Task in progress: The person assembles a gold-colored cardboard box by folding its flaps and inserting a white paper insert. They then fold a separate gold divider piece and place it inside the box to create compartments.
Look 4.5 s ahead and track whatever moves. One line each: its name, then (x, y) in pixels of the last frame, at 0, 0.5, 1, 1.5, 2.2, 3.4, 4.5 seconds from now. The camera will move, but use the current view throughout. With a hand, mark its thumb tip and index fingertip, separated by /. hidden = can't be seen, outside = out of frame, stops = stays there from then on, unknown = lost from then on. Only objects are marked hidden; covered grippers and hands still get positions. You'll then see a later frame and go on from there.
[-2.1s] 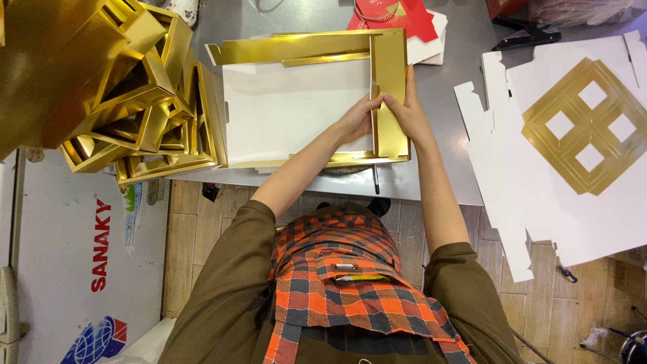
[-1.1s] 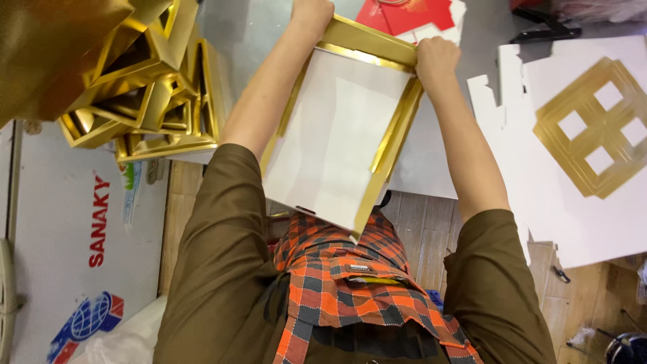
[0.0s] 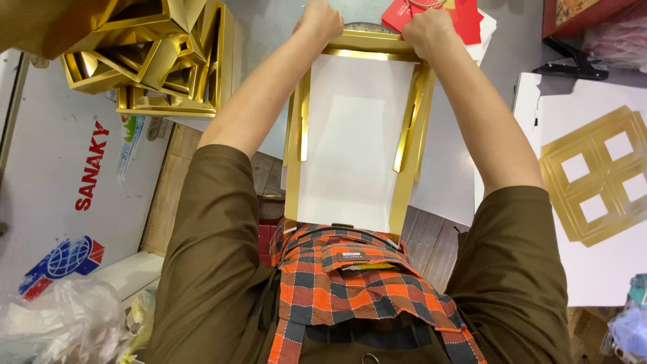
gold cardboard box with white base: (359, 126) (356, 122) (357, 121) (369, 115) (383, 129) (386, 113) (394, 115)
right hand: (427, 44)/(422, 44) (418, 43)/(409, 26) (422, 42)/(408, 27) (429, 47)/(425, 19) (439, 218)/(432, 193) (389, 144)/(399, 136) (390, 167)/(391, 164)

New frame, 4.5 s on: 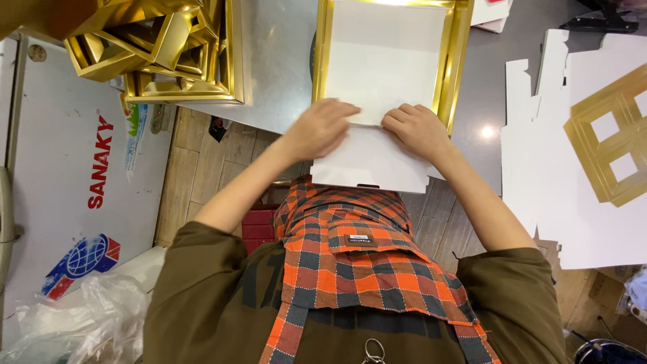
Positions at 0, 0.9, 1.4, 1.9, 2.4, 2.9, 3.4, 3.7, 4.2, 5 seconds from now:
gold cardboard box with white base: (386, 71) (405, 90) (489, 88) (472, 85) (486, 89) (445, 75) (439, 106) (434, 94) (420, 88) (415, 95)
left hand: (340, 134)/(339, 127) (314, 110)/(325, 102) (335, 119)/(334, 104) (420, 173)/(426, 151) (396, 141)/(424, 90) (405, 109)/(405, 80) (377, 26)/(389, 17) (362, 15)/(368, 13) (367, 16)/(364, 17) (371, 18)/(370, 15)
right hand: (387, 129)/(388, 125) (473, 130)/(483, 114) (457, 135)/(477, 123) (472, 111)/(493, 94) (451, 99)/(496, 68) (440, 79)/(464, 38) (447, 80)/(455, 47) (482, 46)/(480, 36) (475, 50)/(471, 43) (464, 54)/(459, 35)

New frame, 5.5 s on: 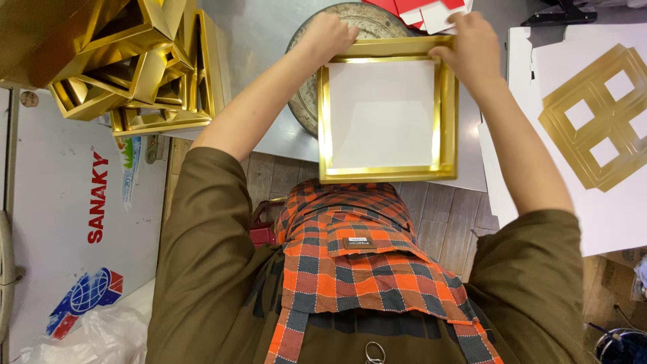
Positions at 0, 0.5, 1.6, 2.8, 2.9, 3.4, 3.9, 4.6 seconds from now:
gold cardboard box with white base: (386, 111) (393, 84) (383, 72) stops
gold four-window divider: (610, 116) (610, 116) (596, 115) (487, 165) (482, 171) (477, 180) (481, 175) (487, 170)
left hand: (333, 41)/(340, 31) (326, 92)/(308, 45) (321, 78)/(312, 49) (541, 160)/(598, 113) (524, 159)/(564, 115) (484, 148)/(476, 132) (463, 145)/(457, 127) (436, 107)/(425, 102)
right hand: (435, 55)/(451, 24) (443, 114)/(461, 90) (527, 146)/(561, 132) (553, 145)/(558, 137) (539, 148)/(556, 134) (543, 157)/(536, 153) (560, 149)/(545, 146) (542, 151)/(586, 116)

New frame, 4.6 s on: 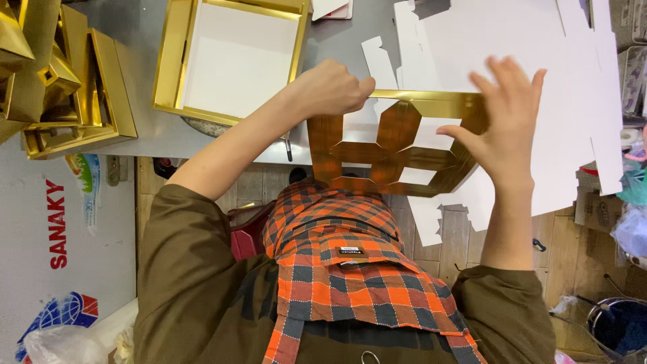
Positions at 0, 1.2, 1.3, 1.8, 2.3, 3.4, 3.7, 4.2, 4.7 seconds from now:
gold four-window divider: (390, 147) (388, 109) (386, 104) (372, 136) (377, 152) (388, 165) (395, 162) stops
left hand: (360, 92)/(348, 88) (427, 109)/(425, 89) (427, 105)/(426, 92) (406, 147)/(399, 146) (428, 118)/(436, 68) (415, 117)/(387, 105) (407, 103)/(400, 87) (381, 108)/(399, 75) (383, 93)/(390, 82)
right hand: (445, 123)/(474, 85) (471, 109)/(471, 115) (464, 118)/(463, 119) (446, 111)/(456, 97) (447, 125)/(445, 114) (459, 120)/(478, 103) (454, 113)/(461, 109) (459, 115)/(463, 112) (441, 122)/(455, 114)

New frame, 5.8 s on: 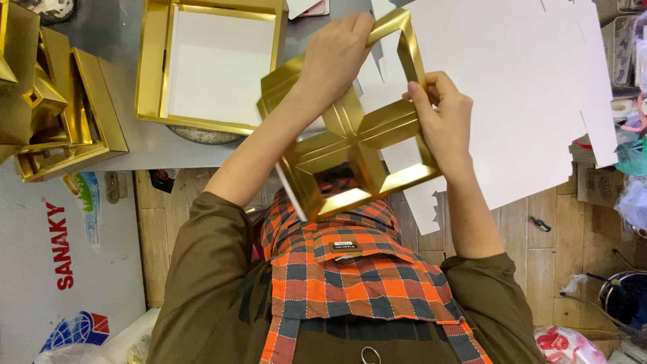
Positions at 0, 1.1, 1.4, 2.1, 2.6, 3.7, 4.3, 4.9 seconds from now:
gold four-window divider: (351, 131) (351, 163) (351, 165) (353, 167) (351, 167) (351, 115) (340, 163) (349, 170)
left hand: (371, 46)/(362, 35) (347, 109)/(340, 91) (342, 104)/(329, 92) (334, 114)/(335, 92) (345, 103)/(325, 98) (331, 46)/outside (386, 101)/(380, 88) (354, 110)/(352, 91)
right hand: (410, 83)/(417, 79) (407, 106)/(411, 107) (409, 107)/(412, 103) (400, 115)/(406, 96) (397, 111)/(410, 104) (425, 98)/(431, 95) (395, 103)/(406, 81) (406, 112)/(414, 110)

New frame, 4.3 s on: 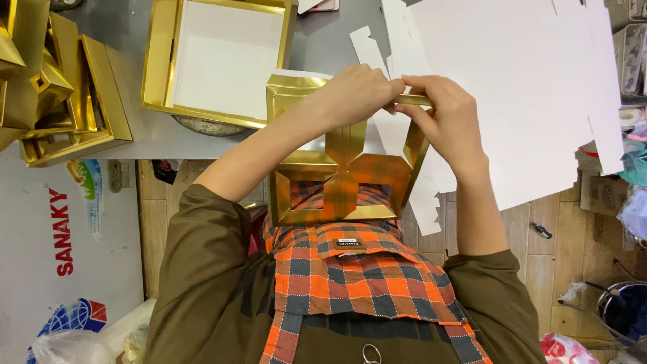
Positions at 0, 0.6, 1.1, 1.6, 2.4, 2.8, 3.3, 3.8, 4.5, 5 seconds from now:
gold four-window divider: (344, 162) (352, 169) (355, 168) (354, 164) (356, 164) (351, 104) (352, 80) (341, 77) (389, 48) (394, 62)
left hand: (393, 102)/(387, 89) (361, 109)/(360, 90) (356, 113)/(351, 95) (335, 113)/(334, 90) (319, 95)/(330, 75) (363, 82)/(350, 35) (383, 66)/(375, 60) (375, 77)/(367, 83) (375, 96)/(344, 39) (367, 88)/(358, 73)
right hand: (402, 104)/(414, 83) (412, 114)/(420, 113) (411, 115)/(420, 106) (404, 114)/(414, 99) (402, 107)/(412, 103) (424, 80)/(428, 67) (426, 86)/(434, 71) (402, 107)/(441, 63) (420, 90)/(430, 102) (407, 105)/(425, 100)

